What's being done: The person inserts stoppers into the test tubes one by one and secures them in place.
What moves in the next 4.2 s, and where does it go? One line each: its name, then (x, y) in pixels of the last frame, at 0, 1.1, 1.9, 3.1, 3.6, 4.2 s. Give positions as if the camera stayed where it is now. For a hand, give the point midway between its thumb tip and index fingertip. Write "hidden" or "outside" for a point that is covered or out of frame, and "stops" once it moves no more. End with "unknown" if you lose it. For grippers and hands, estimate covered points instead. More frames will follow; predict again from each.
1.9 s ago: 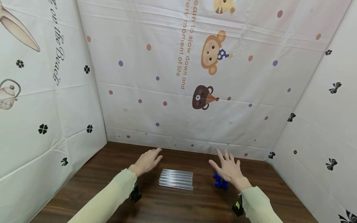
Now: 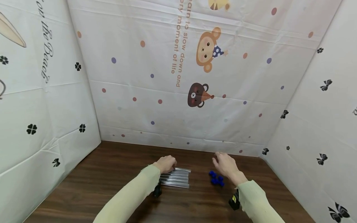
clear test tube: (176, 169) (169, 155) (167, 157) (168, 159) stops
blue stopper: (211, 173) (211, 173) (211, 172) (210, 170) (210, 167) (208, 164)
left hand: (175, 171) (166, 158) (165, 160) (166, 161) stops
right hand: (215, 159) (216, 166) (213, 173) (212, 172) (211, 170) (209, 167)

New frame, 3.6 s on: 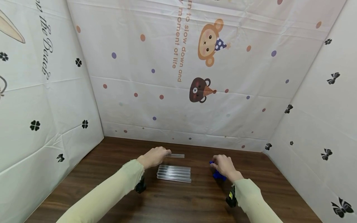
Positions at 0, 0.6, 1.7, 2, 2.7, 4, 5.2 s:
clear test tube: (170, 155) (172, 156) (174, 157) (175, 156) (176, 156) stops
blue stopper: (211, 162) (210, 160) (204, 157) (203, 157) (200, 157) (194, 158) (192, 159)
right hand: (213, 165) (211, 162) (205, 160) (204, 160) (201, 159) (195, 162) (193, 161)

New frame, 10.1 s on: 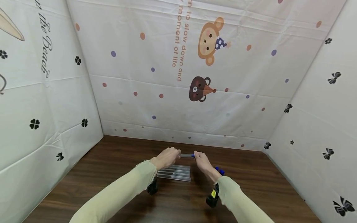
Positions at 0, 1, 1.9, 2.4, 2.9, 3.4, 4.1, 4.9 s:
clear test tube: (181, 155) (176, 152) (148, 148) (137, 151) (133, 156) (133, 159) stops
blue stopper: (194, 155) (190, 152) (155, 139) (143, 143) (139, 147) (139, 150) stops
left hand: (179, 160) (173, 158) (146, 152) (138, 156) (135, 160) (134, 162) stops
right hand: (196, 158) (196, 156) (211, 158) (215, 158) (217, 157) (217, 157) (217, 157) (219, 166)

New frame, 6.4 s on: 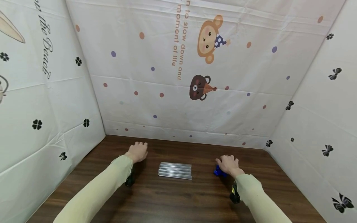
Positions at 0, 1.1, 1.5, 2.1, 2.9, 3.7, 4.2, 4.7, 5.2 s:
clear test tube: (176, 164) (176, 164) (176, 164) (178, 163) (178, 155) (178, 155) stops
blue stopper: hidden hidden (218, 166) (217, 166) (214, 156) (203, 153) (198, 156) stops
left hand: (146, 151) (172, 165) (173, 166) (175, 164) (175, 158) (174, 158) (176, 159) stops
right hand: (220, 161) (217, 163) (220, 169) (220, 169) (214, 159) (204, 156) (199, 158) stops

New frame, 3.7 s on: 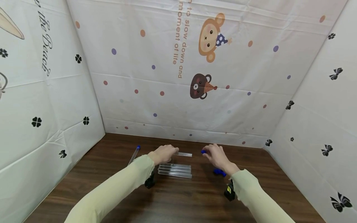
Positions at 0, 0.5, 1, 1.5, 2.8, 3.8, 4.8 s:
blue stopper: (204, 152) (198, 155) stops
right hand: (204, 155) (199, 157) (197, 159) (197, 156) (197, 157) (199, 155) (199, 155)

